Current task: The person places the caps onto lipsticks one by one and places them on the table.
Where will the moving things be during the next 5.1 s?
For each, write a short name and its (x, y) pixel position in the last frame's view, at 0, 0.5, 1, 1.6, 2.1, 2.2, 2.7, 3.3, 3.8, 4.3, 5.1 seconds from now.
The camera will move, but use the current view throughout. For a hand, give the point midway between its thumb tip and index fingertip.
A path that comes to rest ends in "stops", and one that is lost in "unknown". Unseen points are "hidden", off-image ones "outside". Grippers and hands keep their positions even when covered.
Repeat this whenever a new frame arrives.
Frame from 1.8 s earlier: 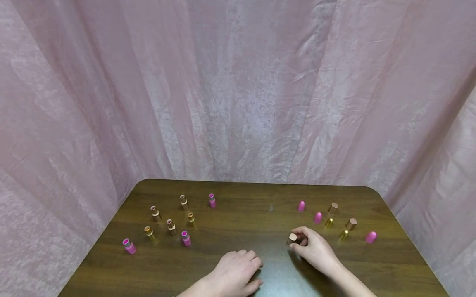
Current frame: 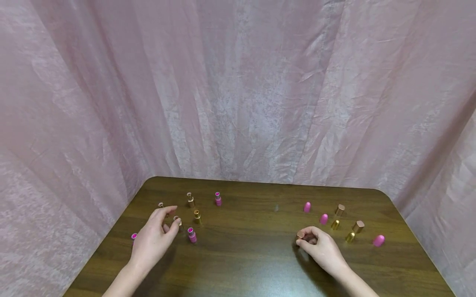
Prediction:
rose-gold square lipstick cap: (300, 237) (299, 237) (298, 237) (297, 238) (302, 231) (304, 229) (309, 229) (308, 229) (305, 225) (295, 221) (285, 222)
rose-gold lipstick base: (178, 222) (178, 222) (178, 223) (179, 223) (180, 215) (184, 215) (203, 215) (235, 221) (251, 223) (263, 221) (267, 222)
left hand: (178, 214) (173, 221) (178, 224) (179, 226) (180, 219) (184, 219) (201, 221) (227, 223) (245, 224) (257, 221) (261, 221)
right hand: (295, 238) (294, 238) (292, 239) (292, 237) (300, 229) (302, 227) (308, 227) (307, 228) (303, 224) (292, 221) (283, 222)

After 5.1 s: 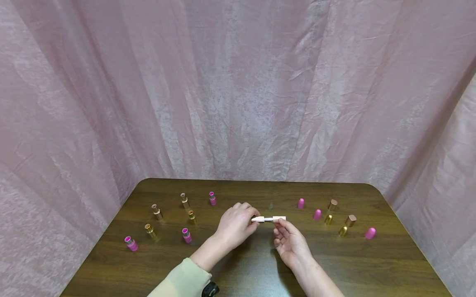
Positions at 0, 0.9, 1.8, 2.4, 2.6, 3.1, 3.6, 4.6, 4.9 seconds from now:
rose-gold square lipstick cap: (279, 219) (273, 220) (272, 220) (269, 219) (271, 214) (278, 208) (277, 207) (277, 203) (277, 203)
rose-gold lipstick base: (261, 219) (260, 219) (260, 221) (260, 220) (262, 218) (274, 214) stops
left hand: (256, 219) (258, 219) (257, 222) (259, 221) (262, 220) (272, 215) (272, 213) (267, 210) (263, 214)
right hand: (277, 219) (272, 219) (271, 220) (274, 219) (283, 220) (295, 224) (295, 227) (300, 223) (319, 214)

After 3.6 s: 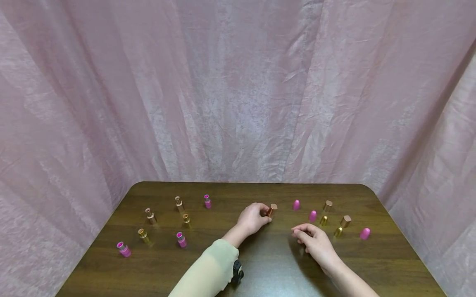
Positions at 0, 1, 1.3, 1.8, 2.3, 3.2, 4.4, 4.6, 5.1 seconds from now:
pink rounded lipstick cap: (365, 233) (365, 233) (365, 233) (365, 233) (365, 233) (366, 233) (327, 219) (318, 221) (309, 226)
left hand: (268, 215) (262, 212) (259, 216) (252, 234) (256, 254) (253, 259) (245, 253) (245, 253) (227, 236)
right hand: (291, 229) (296, 224) (314, 216) (356, 214) (371, 226) (361, 231) (322, 216) (315, 219) (307, 224)

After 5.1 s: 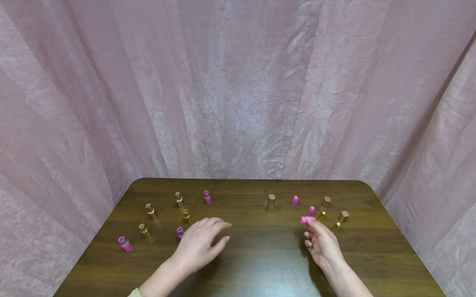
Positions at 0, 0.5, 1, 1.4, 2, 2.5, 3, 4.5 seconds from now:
pink rounded lipstick cap: (308, 219) (307, 221) (308, 221) (308, 222) (307, 221) (304, 222) (299, 220) (279, 220)
pink and silver lipstick base: (181, 233) (181, 233) (181, 233) (182, 234) (183, 233) (199, 232) (222, 226) (258, 220)
left hand: (227, 230) (175, 219) (178, 237) (181, 237) (182, 236) (198, 234) (220, 228) (255, 221)
right hand: (305, 219) (304, 219) (306, 220) (305, 221) (304, 220) (302, 220) (295, 219) (276, 219)

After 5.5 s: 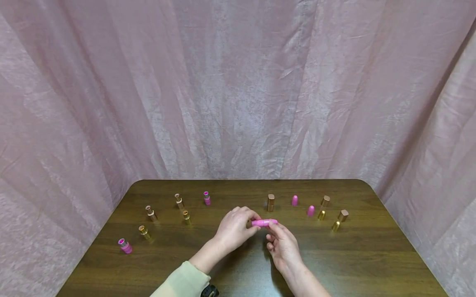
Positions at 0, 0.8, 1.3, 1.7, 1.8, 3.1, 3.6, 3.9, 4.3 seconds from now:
pink rounded lipstick cap: (270, 223) (270, 224) (268, 223) (267, 220) (265, 219) (258, 201) stops
pink and silver lipstick base: (257, 223) (257, 224) (256, 226) (258, 223) (258, 222) (257, 208) stops
left hand: (257, 224) (259, 226) (257, 226) (257, 224) (256, 222) (255, 207) (254, 208) (247, 212) (242, 220)
right hand: (268, 221) (267, 224) (266, 222) (265, 220) (266, 220) (286, 234) (287, 234) (296, 232) (318, 226)

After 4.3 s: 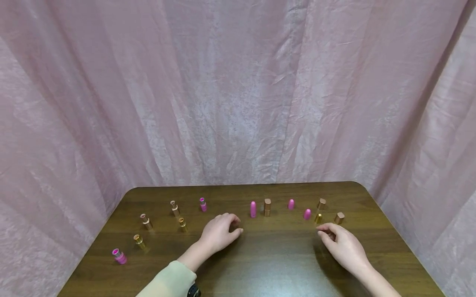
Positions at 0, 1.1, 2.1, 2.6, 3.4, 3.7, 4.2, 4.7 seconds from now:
gold rounded lipstick cap: (332, 228) (332, 228) (323, 224) (299, 223) (288, 224) (287, 224) stops
left hand: (238, 226) (262, 260) (254, 257) (237, 248) (179, 218) (178, 219) (181, 224) (181, 224)
right hand: (315, 229) (328, 227) (318, 224) (296, 222) (283, 222) stops

